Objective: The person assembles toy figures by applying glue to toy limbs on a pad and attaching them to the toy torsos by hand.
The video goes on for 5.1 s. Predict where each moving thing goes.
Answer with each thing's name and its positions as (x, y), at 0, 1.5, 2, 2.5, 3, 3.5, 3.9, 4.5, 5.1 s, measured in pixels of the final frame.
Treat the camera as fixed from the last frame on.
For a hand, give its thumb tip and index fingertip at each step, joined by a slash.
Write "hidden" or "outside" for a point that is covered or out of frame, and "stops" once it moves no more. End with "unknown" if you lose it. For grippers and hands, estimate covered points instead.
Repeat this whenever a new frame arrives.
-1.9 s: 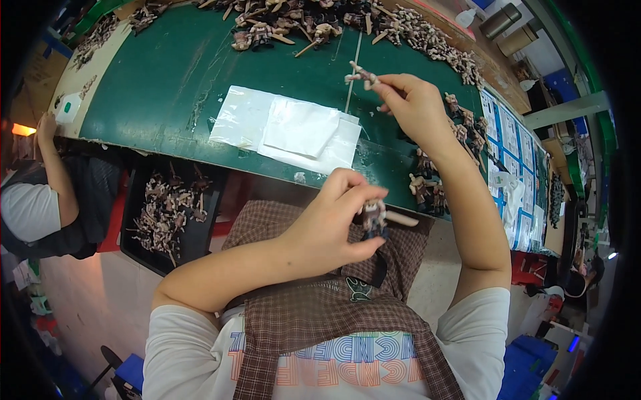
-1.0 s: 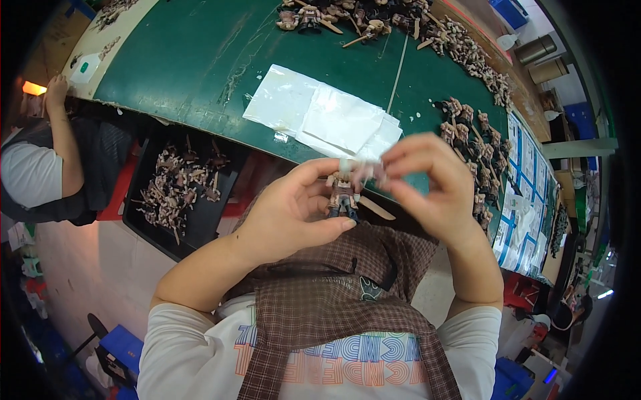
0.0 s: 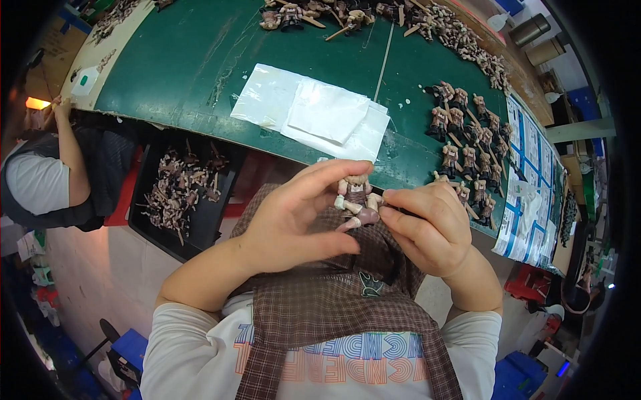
toy torso with sword: (356, 193) (291, 197) hidden hidden hidden hidden hidden hidden hidden
toy limb piece: (365, 214) (298, 193) hidden hidden hidden hidden hidden hidden hidden
toy torso with sword: (451, 160) (451, 160) (451, 160) (437, 181) (379, 193) (337, 201) (320, 185) (345, 191) (355, 210)
toy limb piece: hidden hidden hidden (442, 57) (422, 75) (334, 91) (346, 85) (359, 214) (363, 234)
left hand: (356, 243)/(363, 165) (274, 194)/(287, 173) (242, 197)/(247, 183) (427, 213)/(445, 178) (375, 220)/(385, 169) (336, 232)/(338, 176) (324, 218)/(325, 155) (349, 235)/(350, 159) (339, 243)/(357, 180)
right hand: (394, 228)/(391, 208) (370, 180)/(362, 142) (463, 66)/(461, 52) (447, 56)/(442, 40) (424, 77)/(432, 71) (358, 103)/(358, 97) (363, 104)/(366, 97) (383, 220)/(384, 208) (395, 242)/(388, 224)

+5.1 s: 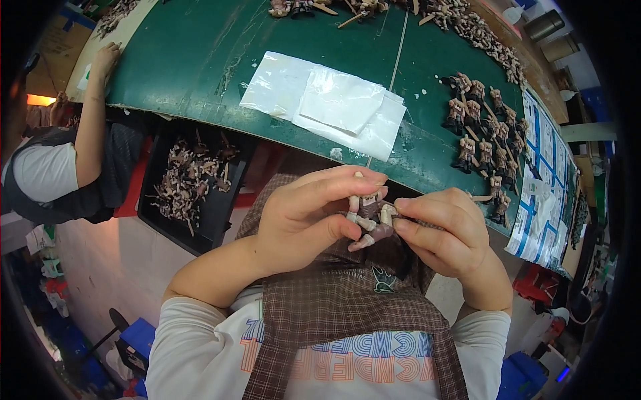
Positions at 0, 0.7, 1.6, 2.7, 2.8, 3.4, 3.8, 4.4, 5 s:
toy torso with sword: (369, 205) (358, 191) hidden hidden hidden hidden hidden hidden hidden
toy limb piece: (376, 230) (357, 184) hidden hidden hidden hidden hidden hidden hidden
toy torso with sword: (475, 198) (475, 198) (475, 198) (384, 210) (376, 210) (337, 205) (324, 180) (353, 187) (356, 195)
toy limb piece: hidden hidden hidden (440, 73) (437, 81) (347, 88) (365, 117) (365, 209) (362, 220)
left hand: (351, 239)/(371, 172) (340, 179)/(362, 157) (201, 167)/(200, 152) (362, 237)/(391, 187) (355, 237)/(383, 186) (327, 237)/(348, 176) (324, 210)/(330, 148) (353, 233)/(359, 155) (339, 215)/(356, 167)
right hand: (409, 239)/(403, 220) (379, 213)/(372, 173) (475, 53)/(472, 38) (459, 78)/(450, 77) (457, 87)/(450, 84) (370, 106)/(374, 101) (385, 139)/(384, 126) (389, 218)/(387, 204) (395, 232)/(388, 217)

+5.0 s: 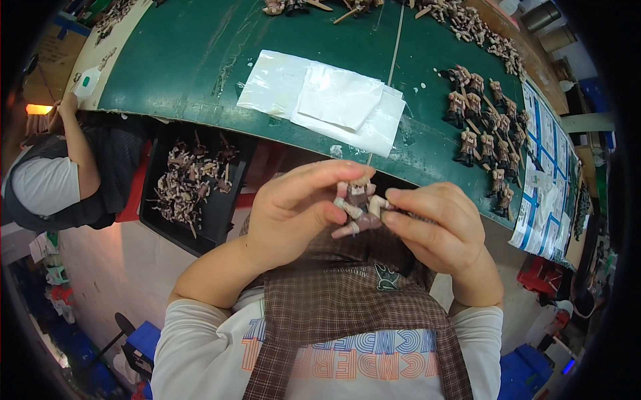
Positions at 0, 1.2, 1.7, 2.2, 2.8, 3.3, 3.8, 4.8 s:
toy torso with sword: (358, 194) (224, 193) hidden hidden hidden hidden hidden hidden
toy limb piece: (365, 219) (230, 184) hidden hidden hidden hidden hidden hidden
toy torso with sword: (456, 107) (456, 107) (456, 107) (420, 147) (359, 209) (315, 182) (317, 167) (348, 188)
toy limb piece: hidden hidden hidden (503, 57) (451, 34) (341, 87) (352, 139) (361, 212)
left hand: (341, 214)/(357, 165) (213, 188)/(229, 159) (336, 170)/(350, 155) (442, 128)/(444, 104) (355, 240)/(373, 185) (323, 217)/(325, 153) (328, 201)/(323, 133) (341, 231)/(359, 157)
right hand: (398, 230)/(391, 214) (445, 88)/(449, 57) (481, 54)/(478, 41) (496, 60)/(502, 55) (455, 50)/(459, 50) (365, 102)/(368, 98) (380, 147)/(377, 130) (397, 219)/(388, 202)

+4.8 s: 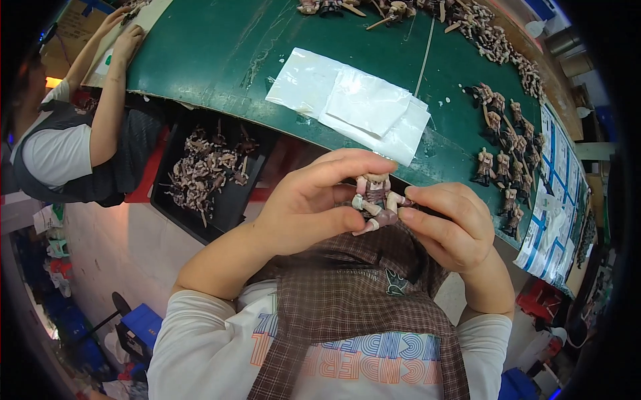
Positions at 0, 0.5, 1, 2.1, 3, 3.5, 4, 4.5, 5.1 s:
toy torso with sword: (375, 190) (361, 174) (365, 193) hidden hidden hidden hidden hidden hidden
toy limb piece: (382, 215) (364, 187) (360, 184) hidden hidden hidden hidden hidden hidden
toy torso with sword: (484, 166) (484, 166) (484, 166) (479, 171) (385, 209) (384, 226) (365, 198) (348, 170) (353, 173)
toy limb piece: hidden hidden hidden (471, 55) (438, 68) (416, 77) (377, 98) (384, 173) (373, 196)
left hand: (363, 231)/(384, 162) (351, 176)/(368, 142) (352, 180)/(369, 159) (465, 189)/(483, 150) (377, 228)/(397, 188) (372, 249)/(398, 205) (356, 229)/(373, 170) (354, 207)/(357, 142) (357, 229)/(362, 148)
right hand: (413, 226)/(408, 208) (392, 206)/(389, 184) (384, 203)/(385, 172) (479, 58)/(482, 61) (453, 80)/(454, 82) (432, 100)/(435, 95) (397, 114)/(401, 108) (403, 178)/(404, 164) (395, 206)/(390, 190)

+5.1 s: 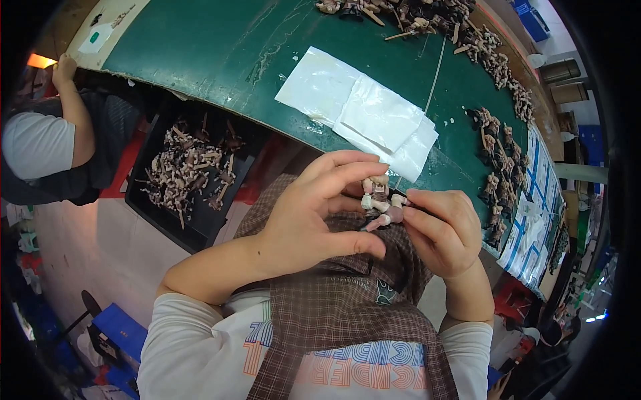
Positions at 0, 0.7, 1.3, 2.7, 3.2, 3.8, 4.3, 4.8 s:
toy limb piece: (388, 213) (381, 200) (388, 203) hidden hidden hidden hidden hidden
toy torso with sword: (491, 187) (491, 187) (491, 187) (491, 187) (491, 187) (473, 185) (444, 220) (368, 243)
toy limb piece: hidden hidden hidden hidden hidden hidden (503, 119) (455, 145)
left hand: (374, 246)/(384, 166) (368, 190)/(373, 158) (374, 196)/(381, 170) (181, 164)/(180, 151) (451, 219)/(468, 205) (458, 191)/(477, 166) (424, 235)/(450, 198) (352, 264)/(372, 221)
right hand: (405, 222)/(408, 210) (397, 223)/(408, 197) (394, 220)/(409, 190) (436, 180)/(440, 169) (518, 124)/(518, 125) (501, 107)/(504, 105) (511, 121)/(498, 115) (464, 154)/(466, 142)

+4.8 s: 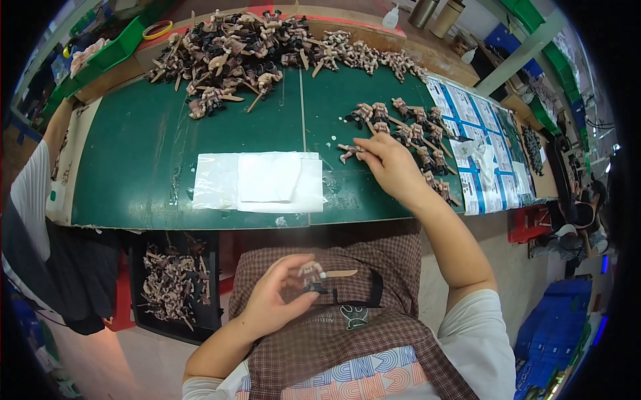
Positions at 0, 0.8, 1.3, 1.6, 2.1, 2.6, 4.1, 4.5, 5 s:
toy torso with sword: (311, 277) (310, 275) (287, 245) (302, 248) (305, 247) (300, 242) hidden hidden hidden
toy limb piece: (351, 152) (269, 169) (303, 191) (326, 264) (324, 263) (311, 255) hidden hidden hidden
toy limb piece: hidden hidden hidden hidden hidden hidden hidden (373, 61) (384, 126)
left hand: (314, 298)/(310, 258) (313, 296)/(314, 248) (298, 274)/(282, 219) (315, 282)/(299, 221) (326, 292)/(306, 224) (292, 255)/(293, 221) (282, 280)/(288, 253) (378, 220)/(379, 202) (343, 125)/(357, 100)
right hand: (362, 154)/(359, 143) (292, 177)/(291, 172) (326, 199)/(319, 189) (344, 264)/(336, 255) (343, 261)/(337, 253) (339, 257)/(331, 246) (337, 65)/(343, 63) (380, 64)/(377, 60) (398, 138)/(396, 130)

